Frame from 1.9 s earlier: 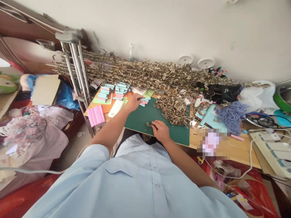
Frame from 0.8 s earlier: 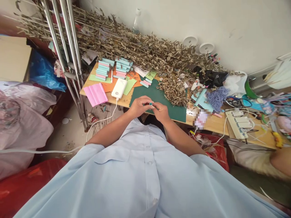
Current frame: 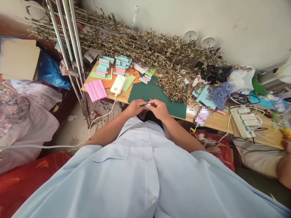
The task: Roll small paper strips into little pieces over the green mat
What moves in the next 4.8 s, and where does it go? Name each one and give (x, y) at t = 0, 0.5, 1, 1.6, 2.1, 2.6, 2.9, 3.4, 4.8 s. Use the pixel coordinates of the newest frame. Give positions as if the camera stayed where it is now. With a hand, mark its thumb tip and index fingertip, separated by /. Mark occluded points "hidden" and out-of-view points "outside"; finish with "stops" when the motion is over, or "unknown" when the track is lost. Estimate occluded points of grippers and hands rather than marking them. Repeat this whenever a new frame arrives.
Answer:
small light-blue paper tube: (148, 105) (145, 96) (148, 98) stops
left hand: (148, 108)/(148, 106) (147, 99)/(146, 97) (150, 100)/(149, 100) (150, 100)/(151, 99) (151, 101)/(151, 100) (150, 101)/(151, 100) (150, 101)/(151, 100) (149, 100)/(150, 100) (149, 99)/(148, 102)
right hand: (146, 106)/(147, 104) (157, 101)/(155, 98) (156, 99)/(155, 99) (151, 98)/(148, 99) (151, 98)/(149, 98) (151, 99)/(150, 101) (152, 99)/(150, 99) (151, 98)/(148, 98) (150, 98)/(149, 94)

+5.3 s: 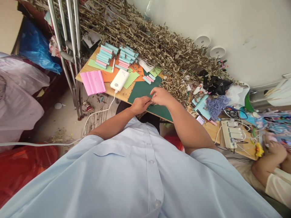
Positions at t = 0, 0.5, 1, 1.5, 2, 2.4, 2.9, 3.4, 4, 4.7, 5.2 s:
right hand: (153, 102)/(150, 96) (153, 100)/(150, 94) (154, 99)/(150, 94) (153, 100)/(149, 94) (154, 101)/(151, 99) (152, 100)/(148, 97) (154, 101)/(151, 103) stops

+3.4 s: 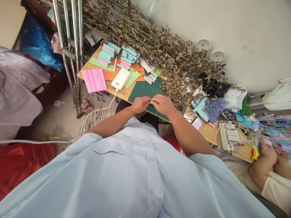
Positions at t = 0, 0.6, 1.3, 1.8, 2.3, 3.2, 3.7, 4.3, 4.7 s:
right hand: (152, 102)/(149, 103) (153, 103)/(149, 103) (151, 103)/(150, 102) (151, 101)/(150, 102) (151, 103)/(150, 102) (152, 102)/(152, 101) (150, 100)/(151, 100) (152, 97)/(152, 97) (152, 98)/(149, 100)

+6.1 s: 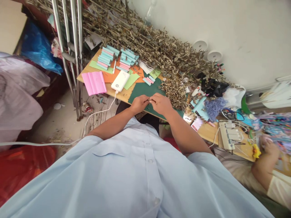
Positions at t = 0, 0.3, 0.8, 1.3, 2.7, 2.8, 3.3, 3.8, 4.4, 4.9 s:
left hand: (150, 101)/(151, 102) (150, 101)/(151, 102) (152, 103)/(151, 102) (151, 102)/(151, 102) (149, 102)/(152, 101) (150, 102)/(151, 101) (149, 98)/(148, 96) (150, 100)/(150, 98) (150, 100)/(149, 101) (150, 100)/(149, 100)
right hand: (151, 101)/(150, 102) (149, 101)/(150, 98) (150, 101)/(151, 101) (151, 101)/(149, 103) (150, 103)/(147, 102) (150, 102)/(148, 101) (149, 103)/(147, 101) (153, 98)/(152, 97) (150, 100)/(147, 101) (150, 100)/(148, 97)

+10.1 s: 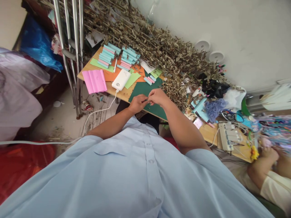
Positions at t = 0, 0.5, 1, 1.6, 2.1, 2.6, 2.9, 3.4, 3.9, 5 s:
right hand: (147, 102)/(149, 99) (153, 100)/(153, 96) (150, 100)/(147, 99) (149, 101)/(150, 101) (147, 101)/(150, 100) (146, 101)/(148, 98) (153, 100)/(153, 98) (151, 105)/(149, 104) (152, 97)/(151, 99) (151, 99)/(149, 94)

